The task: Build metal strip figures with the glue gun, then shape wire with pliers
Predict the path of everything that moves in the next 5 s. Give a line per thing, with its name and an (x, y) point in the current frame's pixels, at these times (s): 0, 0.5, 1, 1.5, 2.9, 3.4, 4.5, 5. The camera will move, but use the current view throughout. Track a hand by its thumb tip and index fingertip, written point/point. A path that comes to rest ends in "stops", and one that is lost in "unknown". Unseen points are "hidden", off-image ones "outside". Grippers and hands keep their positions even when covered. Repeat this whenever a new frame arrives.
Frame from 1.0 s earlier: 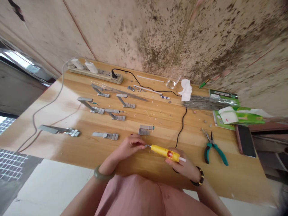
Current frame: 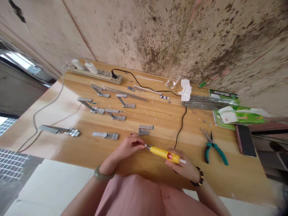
yellow hot glue gun: (165, 154) (164, 154) (164, 153) (167, 151) (184, 147) stops
right hand: (165, 161)/(167, 160) (166, 161)/(167, 160) (165, 159)/(167, 160) (167, 156)/(167, 153) (158, 151)/(155, 147) (152, 148)/(151, 147) stops

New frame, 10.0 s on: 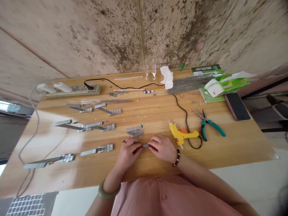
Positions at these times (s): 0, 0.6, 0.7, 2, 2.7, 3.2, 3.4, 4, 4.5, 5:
yellow hot glue gun: (179, 135) (179, 135) (179, 135) (179, 135) (179, 135) (179, 135) (179, 135) (179, 135) (177, 134) (167, 141)
small gray metal piece: (146, 146) (145, 146) (145, 147) (146, 147) (148, 145) (150, 142) stops
left hand: (142, 147)/(143, 146) (141, 146)/(142, 145) (141, 146)/(143, 146) (139, 145)/(141, 145) (138, 145)/(141, 146) (139, 145)/(141, 146) (139, 146)/(141, 147) (135, 145)/(134, 147) (136, 138)/(131, 130) (134, 135)/(133, 133)
right hand: (149, 147)/(148, 146) (147, 150)/(149, 149) (147, 149)/(149, 149) (147, 152)/(146, 145) (149, 148)/(148, 141) (152, 146)/(150, 140) (153, 147)/(150, 141) (192, 138)/(184, 129) (187, 137)/(179, 129) (176, 145)/(169, 136)

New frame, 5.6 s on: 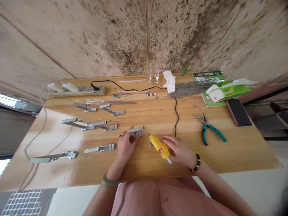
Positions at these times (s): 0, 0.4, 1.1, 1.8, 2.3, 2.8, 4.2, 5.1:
folded metal strip figure: (137, 131) (137, 132) (136, 133) (132, 135) (128, 136) (129, 137) stops
left hand: (138, 136)/(135, 131) (138, 137)/(136, 130) (138, 137)/(136, 131) (137, 140)/(134, 131) (138, 142)/(131, 130) (138, 143)/(136, 138) stops

